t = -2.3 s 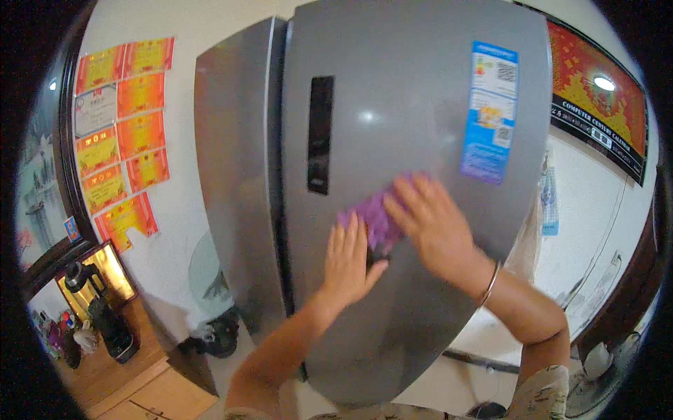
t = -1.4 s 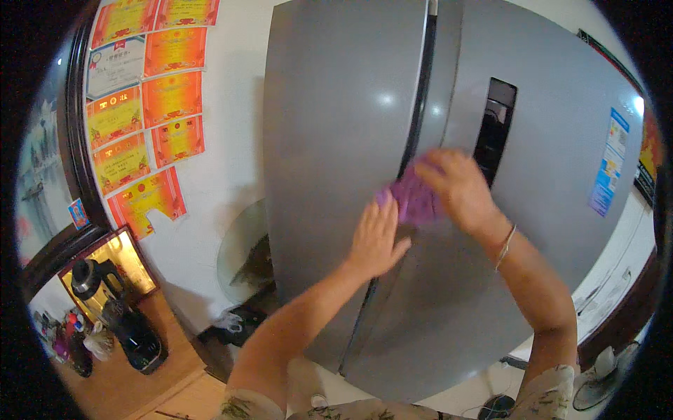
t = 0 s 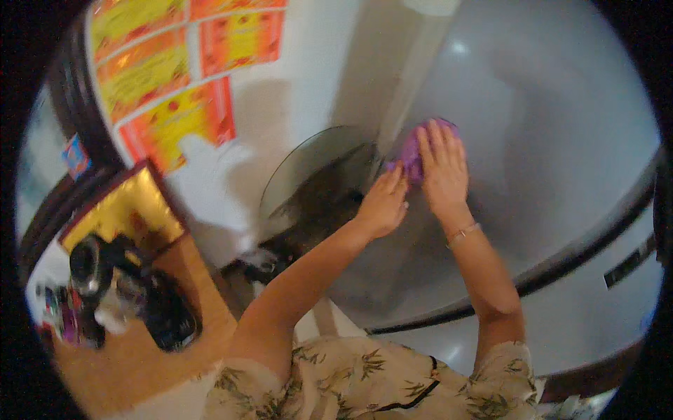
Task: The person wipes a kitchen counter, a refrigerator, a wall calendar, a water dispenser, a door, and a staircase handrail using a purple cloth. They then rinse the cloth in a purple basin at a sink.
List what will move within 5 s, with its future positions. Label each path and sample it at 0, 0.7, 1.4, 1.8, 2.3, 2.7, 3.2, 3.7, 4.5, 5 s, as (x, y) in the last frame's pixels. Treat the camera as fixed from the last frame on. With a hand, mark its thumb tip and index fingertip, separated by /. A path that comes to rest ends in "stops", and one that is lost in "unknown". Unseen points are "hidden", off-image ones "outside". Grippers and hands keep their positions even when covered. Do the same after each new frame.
purple cloth: (419, 153) (236, 310) (219, 306) (199, 353) (155, 364) (124, 361) (115, 381) (89, 386) hidden hidden
left hand: (404, 204)/(404, 176) (228, 327)/(222, 320) (253, 337)/(229, 332) (208, 370)/(195, 365) (169, 381)/(155, 373) (138, 377)/(126, 368) (130, 394)/(121, 389) unknown
right hand: (429, 159)/(425, 129) (246, 294)/(234, 290) (240, 316)/(225, 308) (217, 361)/(206, 359) (179, 371)/(164, 367) (141, 372)/(128, 362) (130, 386)/(121, 384) (96, 385)/(90, 385) unknown

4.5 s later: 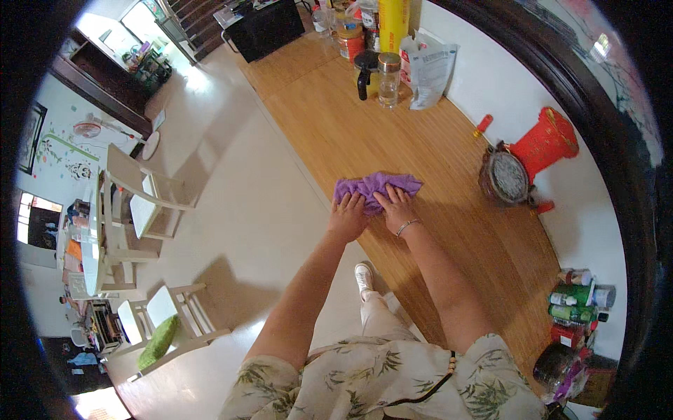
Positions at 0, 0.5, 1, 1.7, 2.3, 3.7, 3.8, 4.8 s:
purple cloth: (375, 189) (372, 184) (340, 153) (323, 107) (282, 65) (241, 55) (240, 52) (236, 4)
left hand: (366, 221)/(361, 195) (365, 219)/(362, 190) (330, 186)/(330, 162) (311, 133)/(313, 113) (277, 81)/(273, 70) (231, 59)/(234, 60) (231, 58)/(233, 60) (231, 7)/(233, 3)
right hand: (386, 211)/(376, 194) (387, 211)/(377, 187) (353, 176)/(345, 157) (333, 124)/(334, 108) (290, 71)/(289, 62) (243, 63)/(245, 56) (241, 61)/(243, 54) (237, 7)/(237, 0)

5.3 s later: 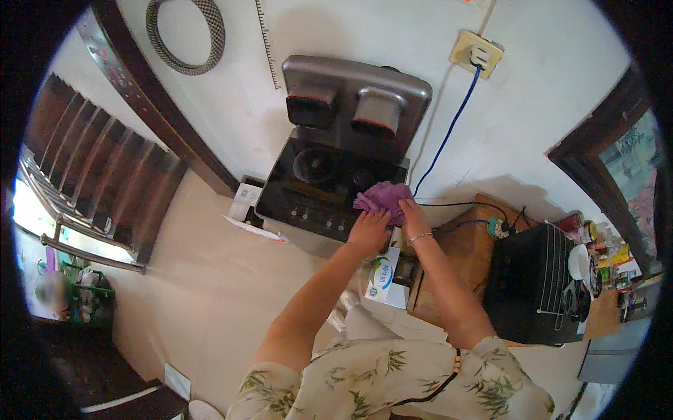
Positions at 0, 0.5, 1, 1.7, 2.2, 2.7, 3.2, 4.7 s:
purple cloth: (384, 199) (359, 168) (296, 173) (163, 211) (139, 165) (108, 26) (106, 22) (110, 150)
left hand: (389, 234)/(388, 212) (345, 173)/(343, 156) (283, 200)/(275, 182) (150, 222)/(153, 221) (123, 166)/(129, 161) (116, 50)/(113, 41) (110, 43)/(103, 37) (104, 153)/(108, 148)
right hand: (406, 218)/(400, 204) (379, 176)/(379, 169) (309, 186)/(301, 169) (162, 188)/(161, 195) (142, 139)/(143, 139) (112, 40)/(106, 39) (109, 28)/(103, 27) (110, 140)/(108, 141)

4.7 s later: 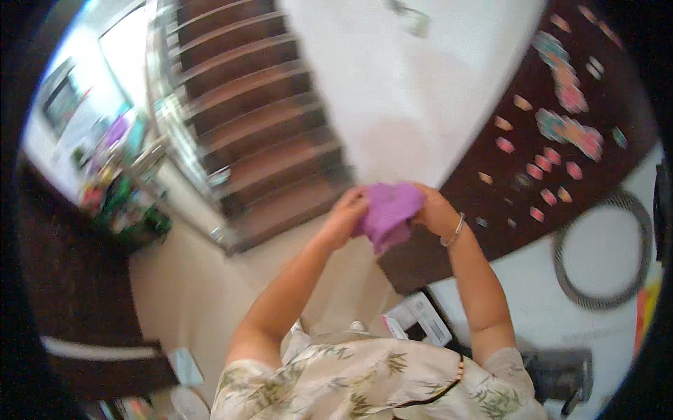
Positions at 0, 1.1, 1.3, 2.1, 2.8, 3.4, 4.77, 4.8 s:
purple cloth: (388, 212) (155, 157) (147, 161) (119, 149) (166, 104) (162, 105) (159, 56) (159, 57)
left hand: (368, 200)/(374, 192) (144, 192)/(144, 185) (134, 184)/(134, 180) (126, 169)/(119, 163) (119, 177)/(119, 171) (139, 120)/(140, 106) (160, 58)/(160, 48) (160, 60)/(160, 50)
right hand: (406, 204)/(395, 193) (155, 155)/(157, 151) (151, 168)/(149, 164) (118, 153)/(115, 145) (168, 110)/(163, 95) (162, 118)/(161, 95) (160, 64)/(159, 47) (160, 66)/(158, 49)

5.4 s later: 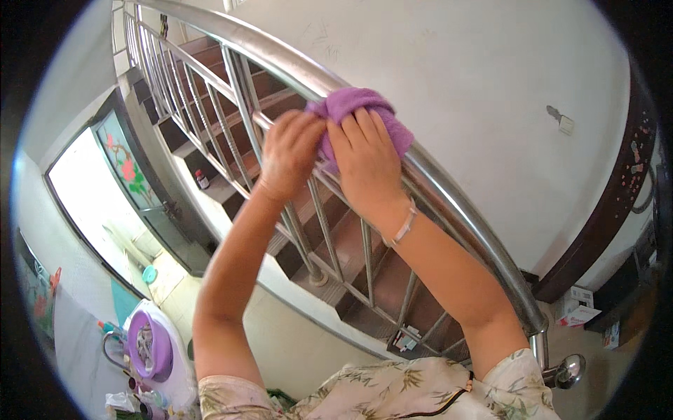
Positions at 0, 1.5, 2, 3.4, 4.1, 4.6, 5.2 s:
purple cloth: (360, 121) (294, 223) (258, 192) (230, 193) (221, 168) (201, 137) (205, 175)
left hand: (312, 145)/(324, 120) (280, 228)/(285, 214) (252, 205)/(255, 194) (220, 201)/(218, 194) (215, 177)/(215, 173) (189, 141)/(191, 136) (196, 182)/(197, 176)
right hand: (338, 146)/(334, 116) (287, 226)/(284, 207) (252, 208)/(251, 192) (226, 204)/(227, 186) (216, 177)/(211, 162) (201, 139)/(205, 126) (204, 187)/(204, 168)

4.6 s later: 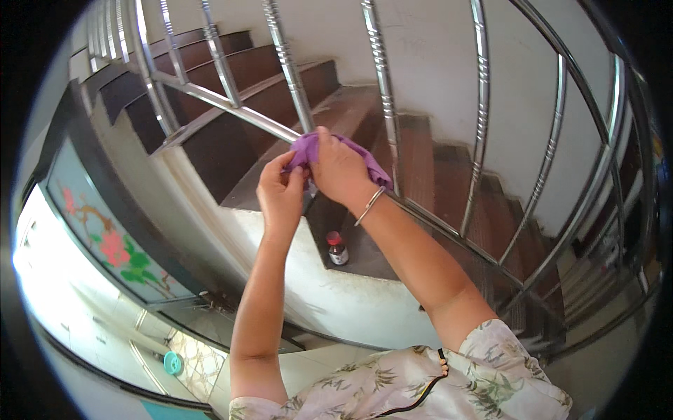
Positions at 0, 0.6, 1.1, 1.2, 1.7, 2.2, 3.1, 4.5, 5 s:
purple cloth: (326, 157) (395, 241) (314, 217) (293, 202) (249, 110) (293, 155) (270, 170) (243, 128) (253, 93)
left hand: (299, 168)/(295, 155) (359, 258)/(363, 246) (278, 204)/(295, 194) (242, 184)/(259, 173) (265, 120)/(260, 108) (300, 155)/(305, 112) (252, 186)/(255, 167) (230, 122)/(232, 109) (246, 88)/(229, 62)
right hand: (320, 162)/(325, 132) (386, 264)/(398, 226) (335, 222)/(352, 154) (349, 223)/(369, 156) (390, 215)/(397, 175) (421, 224)/(423, 190) (404, 240)/(400, 211) (376, 247)/(366, 228) (382, 249)/(365, 230)

